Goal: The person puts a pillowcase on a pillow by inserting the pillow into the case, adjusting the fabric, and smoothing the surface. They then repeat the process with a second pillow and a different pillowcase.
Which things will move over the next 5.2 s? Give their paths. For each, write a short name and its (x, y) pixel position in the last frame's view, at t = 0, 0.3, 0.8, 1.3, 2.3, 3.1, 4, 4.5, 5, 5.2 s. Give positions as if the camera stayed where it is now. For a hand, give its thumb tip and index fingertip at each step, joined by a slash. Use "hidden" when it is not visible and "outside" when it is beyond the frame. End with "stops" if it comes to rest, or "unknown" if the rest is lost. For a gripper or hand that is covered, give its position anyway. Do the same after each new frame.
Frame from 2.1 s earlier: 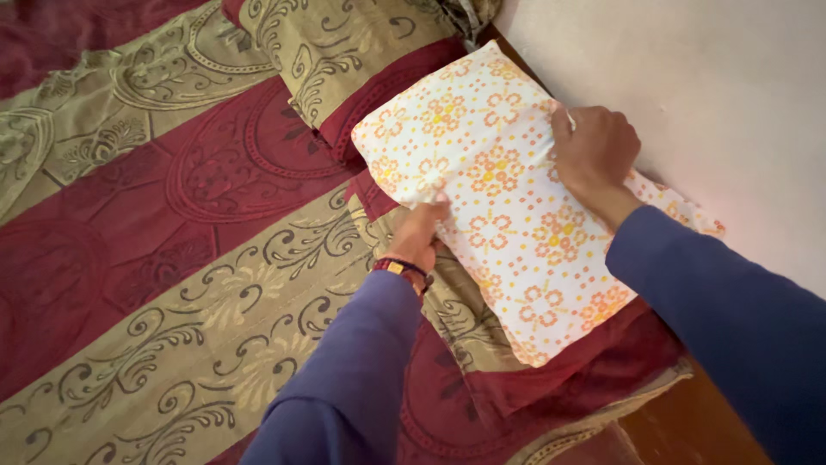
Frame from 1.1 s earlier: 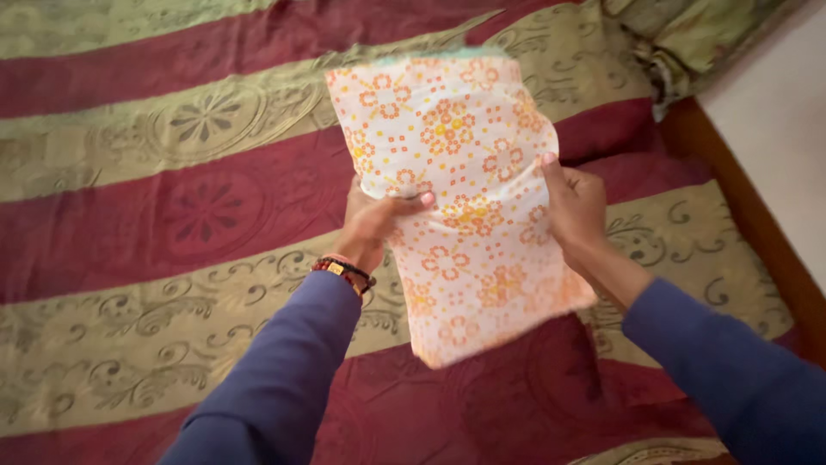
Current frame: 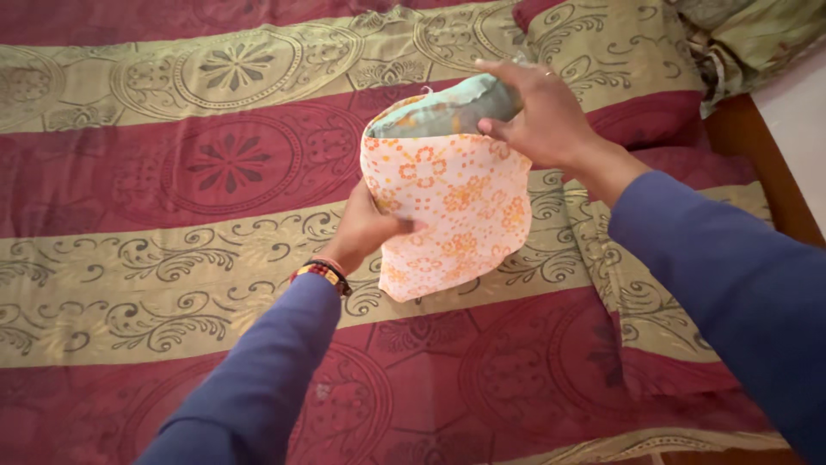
white pillowcase with orange flowers: (449, 209) (458, 241) (469, 258) (471, 263) (461, 257) (462, 261) (475, 270) (471, 257) stops
mint green floral pillow: (445, 114) (452, 149) (470, 178) (491, 191) (462, 187) (478, 182) (514, 185) (466, 182) (462, 173) (466, 179)
left hand: (424, 225)/(412, 177) (419, 145)/(409, 137) (465, 189)/(470, 155) (468, 242)/(442, 178) (424, 252)/(408, 204) (449, 224)/(430, 169) (474, 241)/(459, 174) (427, 258)/(418, 223) (429, 255)/(416, 224) (432, 263)/(416, 230)
right hand: (480, 125)/(480, 66) (497, 191)/(473, 110) (476, 207)/(459, 142) (539, 203)/(529, 143) (533, 175)/(518, 126) (548, 167)/(538, 142) (549, 194)/(544, 186) (542, 166)/(533, 111) (523, 194)/(515, 137) (522, 207)/(514, 146)

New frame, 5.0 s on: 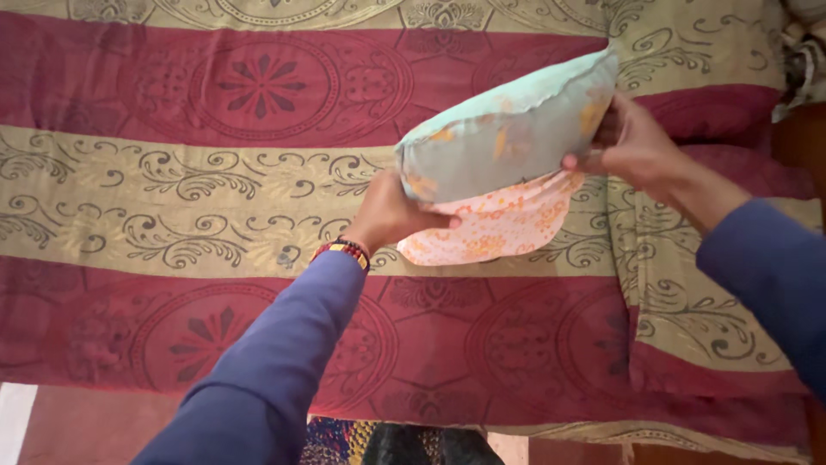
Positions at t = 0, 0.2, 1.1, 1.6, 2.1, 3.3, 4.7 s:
white pillowcase with orange flowers: (493, 226) (493, 227) (472, 226) (440, 176) (426, 179) (413, 187) (416, 202)
mint green floral pillow: (506, 136) (509, 143) (499, 139) (429, 71) (401, 65) (389, 98) (392, 120)
left hand: (457, 221)/(446, 185) (457, 230)/(444, 191) (450, 204)/(427, 160) (413, 167)/(370, 113) (370, 114)/(334, 89) (361, 129)/(364, 122) (365, 221)/(360, 156)
right hand: (567, 168)/(572, 101) (563, 182)/(568, 111) (546, 183)/(563, 116) (489, 103)/(509, 84) (452, 80)/(478, 95) (437, 118)/(442, 114) (466, 177)/(461, 150)

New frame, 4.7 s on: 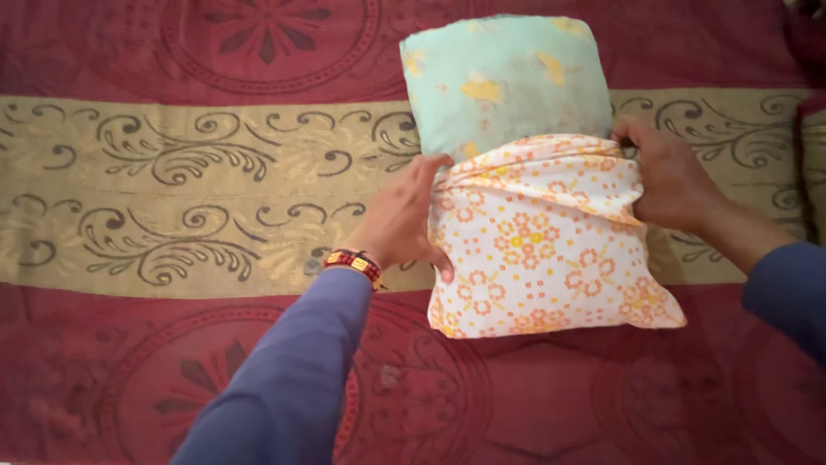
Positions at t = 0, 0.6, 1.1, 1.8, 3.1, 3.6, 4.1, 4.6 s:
white pillowcase with orange flowers: (542, 239) (537, 228) (531, 218) (526, 232) (531, 208) (633, 156) outside outside
mint green floral pillow: (506, 93) (505, 71) (509, 70) (515, 77) (522, 51) (561, 1) outside (777, 99)
left hand: (456, 276)/(448, 162) (446, 251)/(427, 169) (462, 182)/(422, 161) (462, 170)/(431, 179) (447, 277)/(449, 325) (496, 192)/(465, 277) unknown
right hand: (621, 188)/(619, 142) (611, 160)/(617, 137) (614, 164)/(610, 123) (596, 160)/(616, 155) (640, 246)/(650, 280) outside outside (724, 376)/(657, 236)

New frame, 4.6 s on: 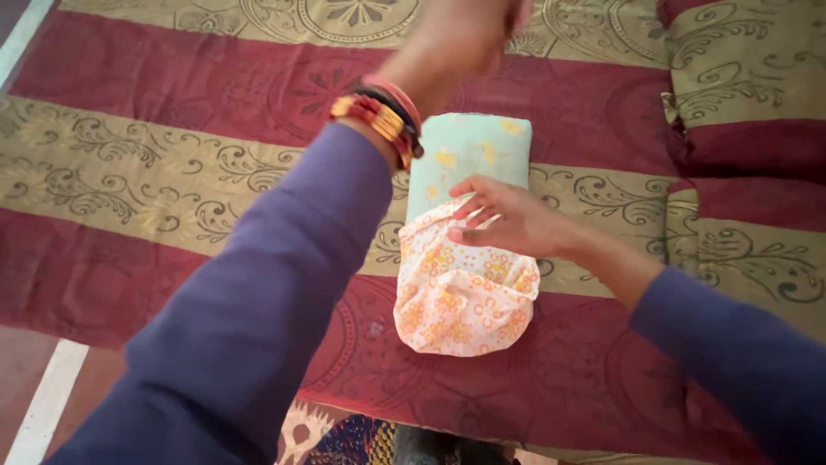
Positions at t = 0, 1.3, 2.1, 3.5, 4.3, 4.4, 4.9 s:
white pillowcase with orange flowers: (465, 284) (455, 236) (450, 232) (454, 244) (447, 247) (446, 248) (446, 256)
mint green floral pillow: (470, 161) (470, 161) (470, 161) (420, 174) (424, 174) stops
left hand: (517, 20)/(512, 33) (423, 266)/(442, 228) (420, 228)/(423, 229) (429, 234)/(419, 177) (404, 261)/(392, 186) stops
right hand: (453, 237)/(451, 199) (450, 261)/(444, 227) (451, 227)/(451, 221) (481, 229)/(484, 174) (487, 248)/(494, 183) (487, 248)/(496, 186) (482, 252)/(497, 202)

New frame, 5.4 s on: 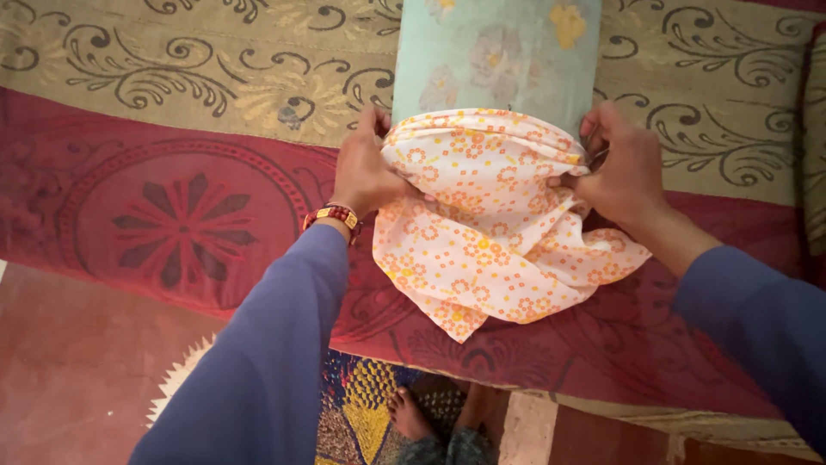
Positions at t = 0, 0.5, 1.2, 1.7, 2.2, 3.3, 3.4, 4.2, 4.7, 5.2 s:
white pillowcase with orange flowers: (488, 217) (499, 231) (492, 222) (497, 219) (514, 229) (556, 221) (561, 220) (746, 206) (707, 191) (647, 134)
left hand: (432, 194)/(387, 129) (410, 186)/(388, 192) (398, 179)/(402, 152) (408, 169)/(398, 160) (446, 221)/(447, 192) (553, 219)/(557, 167) (564, 230)/(577, 176) (808, 157)/(822, 78) (661, 23)/outside outside
right hand: (546, 183)/(590, 139) (553, 195)/(588, 150) (567, 195)/(572, 176) (582, 182)/(584, 165) (588, 202)/(602, 171) (595, 154)/(563, 168) (585, 150)/(562, 163) (782, 50)/outside (684, 83)/(676, 57) outside

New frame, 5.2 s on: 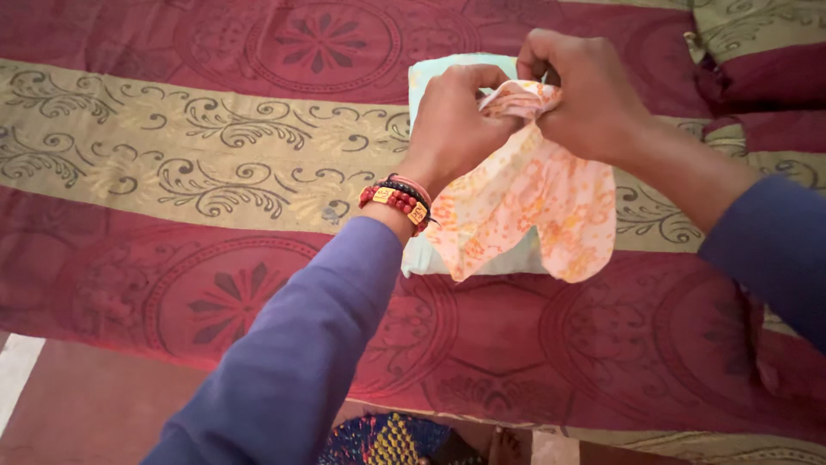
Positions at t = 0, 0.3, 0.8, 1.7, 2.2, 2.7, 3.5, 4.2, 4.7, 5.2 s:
white pillowcase with orange flowers: (529, 187) (519, 177) (515, 63) outside (476, 2) outside outside outside (496, 4) (501, 8)
left hand: (530, 113)/(511, 97) (512, 81)/(493, 74) outside outside outside outside outside outside (425, 36)/(424, 24) (408, 39)/(412, 34)
right hand: (529, 107)/(534, 77) (522, 85)/(525, 59) (551, 4)/outside outside outside outside outside outside (551, 27)/(552, 6) (565, 40)/(567, 30)

